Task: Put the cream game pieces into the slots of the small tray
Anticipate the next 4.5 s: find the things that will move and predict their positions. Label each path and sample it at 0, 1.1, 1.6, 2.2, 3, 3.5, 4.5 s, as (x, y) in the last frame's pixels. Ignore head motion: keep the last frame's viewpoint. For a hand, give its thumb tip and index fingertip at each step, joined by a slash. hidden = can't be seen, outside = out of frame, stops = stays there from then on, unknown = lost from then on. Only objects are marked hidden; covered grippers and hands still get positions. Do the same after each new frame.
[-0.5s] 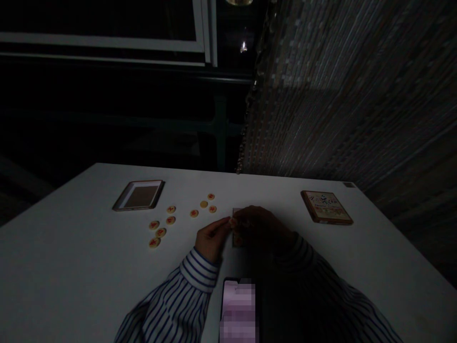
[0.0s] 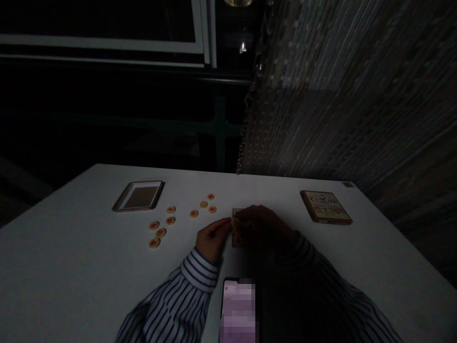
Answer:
right hand: (237, 224)/(239, 226) (260, 225)/(254, 220) (259, 227)/(258, 223) (256, 229)/(259, 226) (258, 232)/(256, 229) (255, 235)/(256, 231) (266, 224)/(261, 222)

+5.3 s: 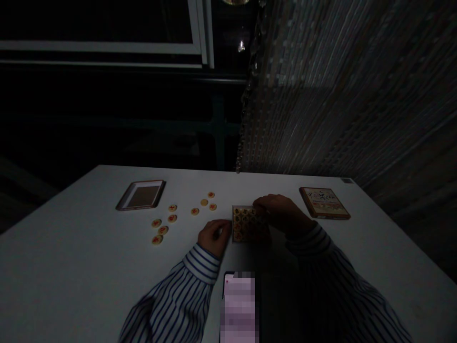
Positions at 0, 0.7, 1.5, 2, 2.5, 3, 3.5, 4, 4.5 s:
left hand: (227, 226)/(230, 223) (227, 225)/(229, 224) (203, 236)/(204, 228) (174, 241)/(175, 235) (157, 241)/(157, 234) (161, 244)/(157, 235) (162, 244)/(157, 234) (160, 242)/(158, 233) (159, 241)/(155, 232)
right hand: (259, 208)/(254, 206) (256, 208)/(251, 206) (241, 213)/(237, 210) (223, 220)/(220, 217) (203, 225)/(200, 224) (185, 235)/(182, 232) (174, 239)/(171, 235) stops

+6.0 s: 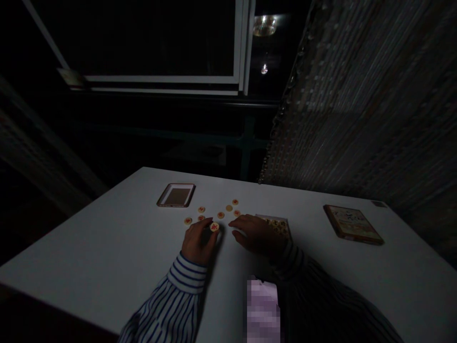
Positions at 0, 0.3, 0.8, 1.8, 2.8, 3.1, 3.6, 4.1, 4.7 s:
round cream game piece with red character: (214, 227) (222, 225) (236, 224) (255, 222) (265, 227) stops
left hand: (216, 231)/(212, 220) (224, 230)/(220, 219) (238, 229)/(235, 218) (256, 227)/(255, 216) (265, 234)/(264, 223) (267, 236)/(263, 224) (265, 233)/(261, 226) stops
right hand: (235, 233)/(229, 226) (244, 232)/(238, 224) (258, 228)/(252, 221) (274, 224)/(268, 221) unknown

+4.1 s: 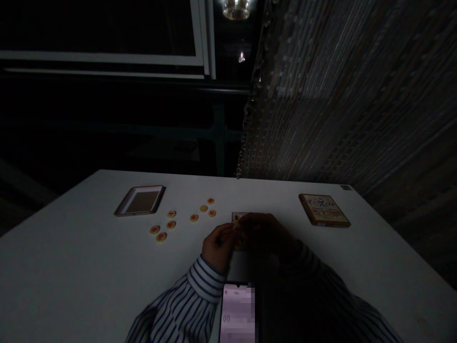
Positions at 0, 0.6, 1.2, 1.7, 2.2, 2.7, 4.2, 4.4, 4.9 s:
round cream game piece with red character: (236, 226) (236, 224) (237, 226) (237, 226) (237, 227) (237, 227) (237, 226) (239, 226) (251, 225)
right hand: (242, 234)/(239, 229) (245, 229)/(240, 224) (244, 234)/(240, 228) (241, 243)/(239, 232) (242, 235)/(240, 232) (241, 240)/(238, 229) (241, 237)/(239, 230) (244, 237)/(243, 231) (254, 236)/(250, 224)

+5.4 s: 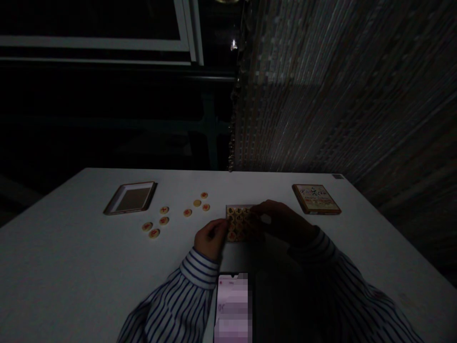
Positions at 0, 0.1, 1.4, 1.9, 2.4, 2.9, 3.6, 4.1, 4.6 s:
right hand: (257, 223)/(251, 213) (259, 222)/(253, 213) (260, 226)/(258, 223) (261, 227)/(258, 224) (260, 226)/(259, 225) (262, 228)/(259, 226) (262, 227)/(260, 226) (262, 228)/(259, 225) (265, 224)/(260, 218)

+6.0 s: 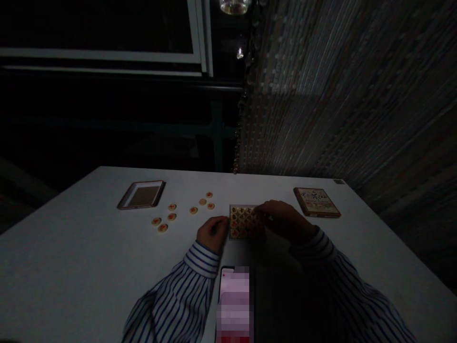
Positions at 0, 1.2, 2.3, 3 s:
left hand: (226, 221)/(227, 220) (184, 227)/(185, 221) (146, 229)/(149, 221) (152, 224)/(153, 215)
right hand: (262, 218)/(255, 212) (230, 206)/(226, 202) (192, 219)/(190, 216) (172, 224)/(169, 218)

